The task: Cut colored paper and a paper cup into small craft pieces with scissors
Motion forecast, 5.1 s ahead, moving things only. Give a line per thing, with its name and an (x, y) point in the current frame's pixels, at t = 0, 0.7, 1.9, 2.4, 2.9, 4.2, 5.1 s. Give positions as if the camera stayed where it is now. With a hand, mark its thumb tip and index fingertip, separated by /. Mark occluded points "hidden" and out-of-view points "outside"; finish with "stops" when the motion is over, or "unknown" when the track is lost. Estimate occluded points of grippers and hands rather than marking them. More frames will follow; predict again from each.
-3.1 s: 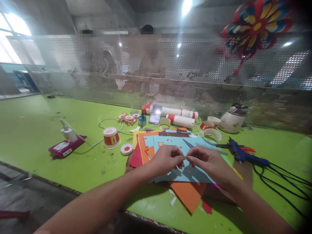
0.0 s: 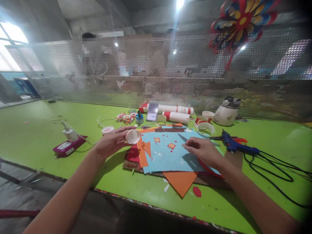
red and white paper cup: (108, 132) (108, 132) (108, 132) (110, 136) (111, 135) (161, 123) (152, 120)
large red-handled scissors: (199, 158) (199, 158) (199, 158) (199, 158) (199, 158) (201, 151) (199, 150)
white paper disc with red center: (133, 136) (144, 139) hidden (122, 145) stops
left hand: (128, 131)/(135, 128) (147, 143)/(149, 124) (136, 145)/(137, 143) (110, 131)/(99, 122) (114, 130)/(108, 123) (164, 129)/(159, 117) (146, 116)/(150, 115)
right hand: (183, 145)/(185, 148) (183, 146)/(185, 148) (181, 147)/(182, 147) (178, 142)/(178, 139) (171, 133)/(171, 130) (204, 156)/(202, 150) (202, 161)/(195, 153)

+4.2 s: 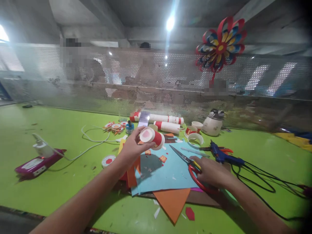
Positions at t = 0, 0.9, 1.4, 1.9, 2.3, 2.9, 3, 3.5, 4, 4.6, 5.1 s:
red and white paper cup: (152, 138) (142, 134) (151, 140) (150, 142) (149, 139) (151, 142) (152, 141) (153, 139) (157, 144) (156, 144) (156, 147)
large red-handled scissors: (192, 165) (190, 170) (192, 172) (186, 173) (189, 172) (189, 169) (189, 168) (192, 176) (192, 175) (191, 179) (186, 179)
left hand: (155, 144)/(150, 129) (136, 130)/(141, 127) (146, 139)/(146, 126) (147, 143)/(146, 128) (145, 141)/(143, 123) (146, 141)/(144, 124) (147, 140)/(145, 125) (148, 141)/(146, 128) (152, 143)/(152, 132) (152, 144)/(151, 132) (153, 146)/(152, 133)
right hand: (196, 170)/(193, 162) (194, 179)/(187, 168) (187, 181)/(183, 174) (184, 182)/(181, 164) (184, 182)/(181, 174) (185, 180)/(182, 165) (190, 177)/(183, 161) (185, 186)/(180, 177) (189, 186)/(182, 191) (183, 189)/(181, 191) (186, 186)/(176, 184)

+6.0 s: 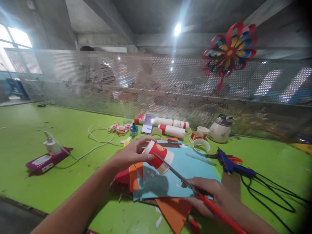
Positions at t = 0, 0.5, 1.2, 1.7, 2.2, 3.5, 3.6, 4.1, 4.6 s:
red and white paper cup: (158, 157) (152, 139) (163, 145) (154, 139) (159, 144) (163, 143) (163, 144) (166, 148) (165, 146)
large red-handled scissors: (196, 191) (194, 182) (181, 186) (187, 182) (187, 180) (190, 180) stops
left hand: (154, 157)/(156, 142) (153, 144)/(148, 133) (161, 152)/(157, 138) (154, 147)/(148, 135) (158, 151)/(152, 137) (160, 152)/(158, 138) (161, 153)/(158, 138) (162, 153)/(162, 141) (163, 153)/(160, 138)
right hand: (190, 200)/(185, 197) (193, 191)/(188, 187) (187, 196)/(177, 177) (183, 185)/(179, 185) (194, 186)/(182, 167) (192, 185)/(181, 168) (193, 185)/(182, 168) (196, 183)/(183, 166) (192, 184)/(180, 168)

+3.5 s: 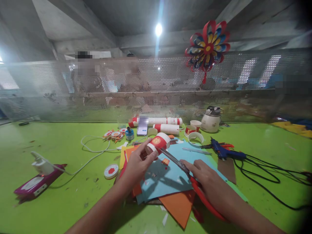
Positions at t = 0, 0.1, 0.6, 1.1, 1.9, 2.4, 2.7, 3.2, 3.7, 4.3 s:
left hand: (157, 152)/(153, 138) (157, 153)/(154, 138) (159, 153)/(157, 141) (159, 153)/(155, 138) (156, 150)/(152, 138) (154, 148)/(154, 140) (154, 148)/(156, 146) (153, 148)/(155, 147) (155, 148)/(157, 146) (154, 148)/(152, 144)
right hand: (191, 177)/(179, 164) (192, 177)/(181, 163) (195, 175)/(181, 161) (191, 177)/(179, 164) (188, 181)/(176, 173) (188, 183)/(176, 176) (188, 182)/(176, 175) (190, 183)/(178, 178) (187, 183)/(176, 177) (185, 181)/(173, 172)

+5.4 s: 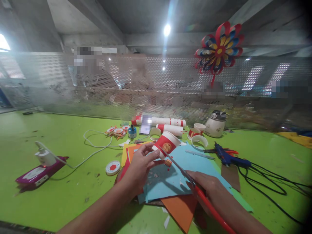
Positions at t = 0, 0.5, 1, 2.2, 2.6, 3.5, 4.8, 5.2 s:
left hand: (160, 148)/(157, 145) (160, 149)/(158, 143) (161, 150)/(162, 146) (162, 152)/(158, 143) (165, 155)/(160, 145) (162, 153)/(160, 148) (160, 150)/(158, 146) (162, 151)/(160, 147)
right hand: (192, 188)/(180, 178) (192, 189)/(179, 177) (193, 187)/(180, 177) (190, 187)/(178, 175) (190, 189)/(178, 177) (191, 188)/(179, 174) (191, 188)/(182, 189) (191, 188)/(180, 183)

